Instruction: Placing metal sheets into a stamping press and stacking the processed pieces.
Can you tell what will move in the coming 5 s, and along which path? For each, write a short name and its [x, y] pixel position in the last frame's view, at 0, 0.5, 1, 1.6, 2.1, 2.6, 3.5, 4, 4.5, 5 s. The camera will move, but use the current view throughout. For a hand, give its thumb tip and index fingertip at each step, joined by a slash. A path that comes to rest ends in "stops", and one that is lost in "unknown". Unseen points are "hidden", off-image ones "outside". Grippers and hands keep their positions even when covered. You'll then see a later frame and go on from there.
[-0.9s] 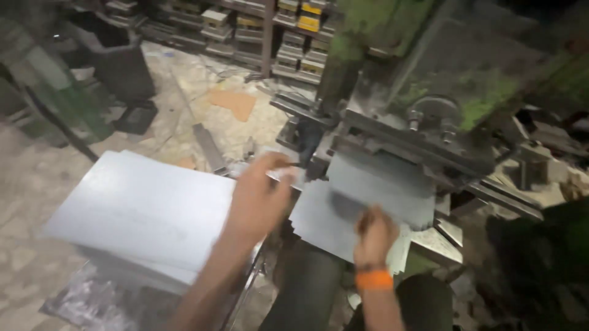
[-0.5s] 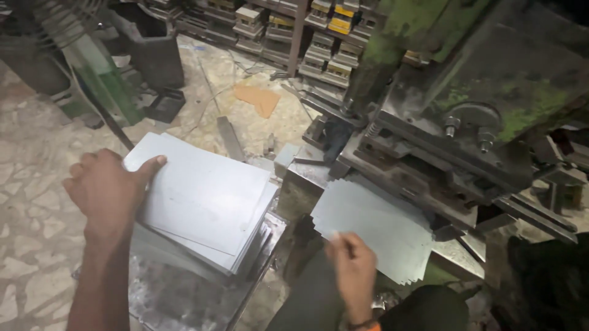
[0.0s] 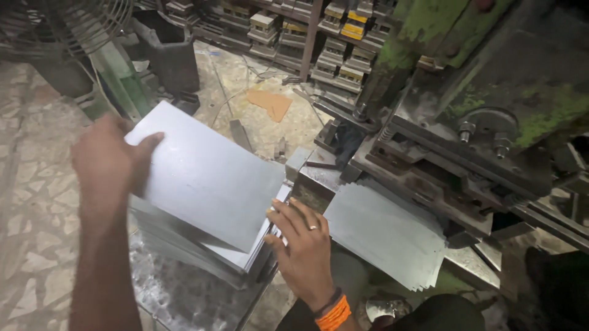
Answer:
grey metal sheet: [208, 177] [403, 217] [423, 202] [428, 177] [436, 174] [440, 178] [434, 175] [401, 230] [391, 240] [391, 240]
grey metal sheet: hidden [194, 190] [194, 190] [194, 190] [194, 190] [194, 190] [194, 190] [194, 190] [199, 196] [204, 169]
left hand: [153, 140]/[131, 134] [345, 189]/[346, 187] [366, 176]/[369, 188] [370, 207]/[375, 209] [374, 209]/[377, 211] [375, 210]/[379, 212] [371, 207]/[375, 208] [376, 189]/[377, 188] [186, 152]/[149, 154] [158, 115]/[149, 109]
right hand: [264, 235]/[269, 213] [382, 259]/[381, 250] [421, 229]/[424, 237] [413, 182]/[409, 178] [421, 178]/[414, 185] [425, 184]/[417, 190] [426, 180]/[423, 180] [390, 253]/[379, 276] [296, 236]/[274, 201] [300, 236]/[299, 202]

